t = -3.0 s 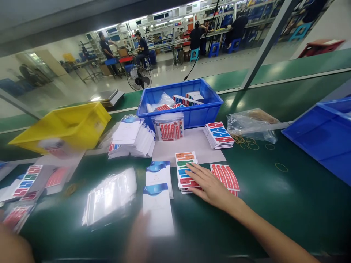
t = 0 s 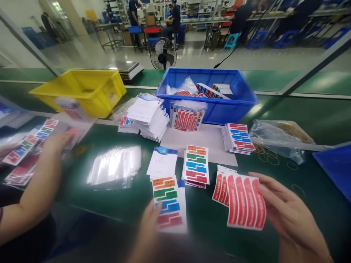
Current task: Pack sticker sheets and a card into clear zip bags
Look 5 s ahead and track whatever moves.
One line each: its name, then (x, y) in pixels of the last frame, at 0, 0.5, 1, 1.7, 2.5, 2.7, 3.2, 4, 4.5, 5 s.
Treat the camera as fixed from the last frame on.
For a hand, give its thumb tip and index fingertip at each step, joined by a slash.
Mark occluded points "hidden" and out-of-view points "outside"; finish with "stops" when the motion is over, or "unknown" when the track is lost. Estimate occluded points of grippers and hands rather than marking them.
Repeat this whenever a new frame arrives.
multicolour sticker sheet: (167, 202) hidden hidden hidden (161, 195) (158, 196) (157, 197) (169, 187) (174, 192) (179, 196)
red label sticker sheet: (246, 202) (148, 203) (139, 204) (155, 199) (165, 216) (169, 217) (166, 216) (168, 203) (177, 199) (176, 211)
clear zip bag: hidden hidden (108, 167) (125, 185) (149, 195) (155, 192) (168, 198) (132, 193) (136, 192) (139, 196)
left hand: (161, 200)/(163, 196) (144, 211)/(151, 205) (123, 189)/(125, 187) (126, 190)/(125, 189) (162, 208)/(159, 217) (168, 211)/(164, 220) (161, 208)/(164, 213) (129, 201)/(128, 210) (134, 194)/(134, 199) (160, 195)/(161, 201)
right hand: (248, 183)/(242, 175) (167, 197)/(166, 181) (152, 200)/(150, 203) (166, 198)/(163, 199) (168, 207)/(161, 205) (168, 206)/(163, 212) (167, 206)/(166, 216) (178, 202)/(175, 199) (180, 203)/(174, 198) (178, 206)/(175, 210)

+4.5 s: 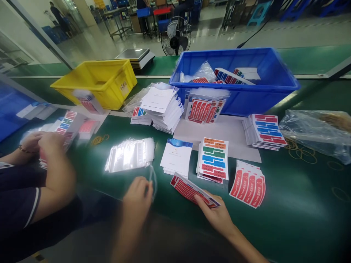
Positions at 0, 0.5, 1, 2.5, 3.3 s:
multicolour sticker sheet: (190, 185) (195, 189) (197, 193) (182, 187) hidden
red label sticker sheet: (193, 193) (190, 205) (194, 209) (180, 209) (188, 216)
clear zip bag: (151, 183) (153, 186) (155, 192) (162, 189) (189, 211)
left hand: (150, 184)/(149, 189) (174, 187)/(176, 193) (176, 192)/(177, 195) (176, 199)/(180, 203) (191, 213)/(193, 208)
right hand: (196, 196)/(189, 191) (194, 200)/(189, 202) (197, 207)/(196, 207) (195, 209)/(190, 203) (203, 210)/(203, 220)

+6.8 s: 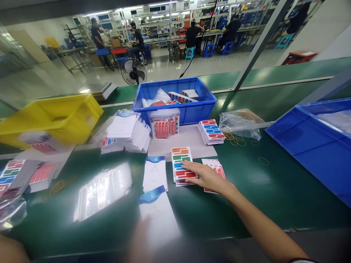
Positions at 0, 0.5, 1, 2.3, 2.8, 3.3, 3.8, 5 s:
white card with blue header: (159, 214) (164, 214) (149, 203) (160, 200) (180, 236) (164, 205) (202, 225) (186, 210)
multicolour sticker sheet: (183, 163) (175, 177) (169, 215) (171, 231) (179, 196) (193, 212) (185, 163) (185, 163)
multicolour sticker sheet: hidden hidden hidden hidden hidden (170, 229) (183, 228) (175, 226)
red label sticker sheet: (216, 172) (216, 172) (216, 172) (216, 172) (216, 172) (216, 172) (214, 179) (197, 245)
left hand: (152, 213)/(156, 205) (150, 208)/(155, 200) (156, 211)/(159, 202) (155, 211)/(167, 208) (161, 213)/(172, 211) (167, 214)/(171, 214) (189, 229)/(187, 224) (162, 215)/(173, 216)
right hand: (187, 179)/(180, 165) (192, 197)/(180, 185) (175, 211)/(169, 196) (171, 202)/(162, 206) (180, 182)/(173, 182) (187, 173)/(182, 172) (214, 163)/(212, 161) (202, 218)/(205, 224)

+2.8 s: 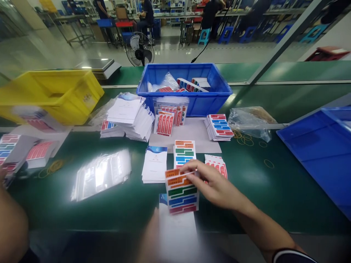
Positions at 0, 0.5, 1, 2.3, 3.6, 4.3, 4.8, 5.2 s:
white card with blue header: (177, 228) (163, 196) (200, 220) (185, 203) (148, 197) (144, 200) (144, 197) hidden
multicolour sticker sheet: (182, 191) (196, 209) (188, 157) stops
multicolour sticker sheet: hidden (168, 220) (180, 220) (172, 217) hidden hidden hidden hidden
red label sticker sheet: (218, 169) (218, 169) (216, 176) (194, 238) (151, 207) hidden hidden (150, 195)
left hand: (160, 204)/(171, 202) (166, 206)/(169, 205) (187, 222)/(184, 217) (160, 206)/(171, 206) (150, 205)/(153, 211) (107, 181)/(104, 180) (110, 182)/(114, 185) (100, 183)/(103, 179)
right hand: (186, 179)/(178, 177) (194, 170)/(189, 168) (220, 161)/(218, 159) (205, 217)/(207, 223) (155, 200)/(159, 205) (151, 199)/(147, 199) (154, 197)/(148, 198) (154, 195)/(150, 191)

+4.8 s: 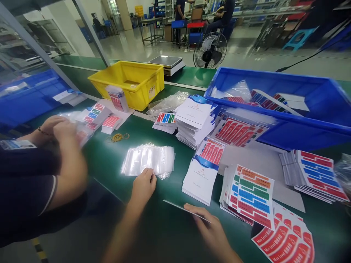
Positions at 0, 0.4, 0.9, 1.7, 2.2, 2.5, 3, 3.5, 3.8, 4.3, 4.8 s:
multicolour sticker sheet: hidden hidden (182, 200) (179, 211) (182, 212) (181, 214) (185, 215) (187, 216) stops
red label sticker sheet: hidden (188, 210) (181, 220) (189, 238) (188, 240) (188, 241) (194, 243) (197, 243) stops
clear zip bag: (148, 161) (147, 162) (169, 183) (172, 200) (171, 201) (173, 202) (177, 201) (178, 204) (180, 203) (180, 198) (184, 225)
left hand: (153, 174)/(155, 178) (148, 171)/(148, 168) (162, 200)/(165, 200) (188, 231)/(184, 241) (184, 226)/(185, 231) (184, 227)/(184, 237) (188, 237)/(182, 247) (195, 237)/(193, 241) (193, 237)/(195, 237) (193, 232)/(197, 230) (187, 234)/(187, 244)
right hand: (196, 217)/(188, 213) (197, 216)/(190, 207) (191, 217)/(183, 214) (189, 226)/(185, 236) (190, 230)/(180, 228) (190, 231)/(180, 229) (193, 233)/(186, 227) (200, 234)/(193, 240) (196, 236)/(191, 238) (197, 231)/(194, 242) (198, 234)/(199, 240)

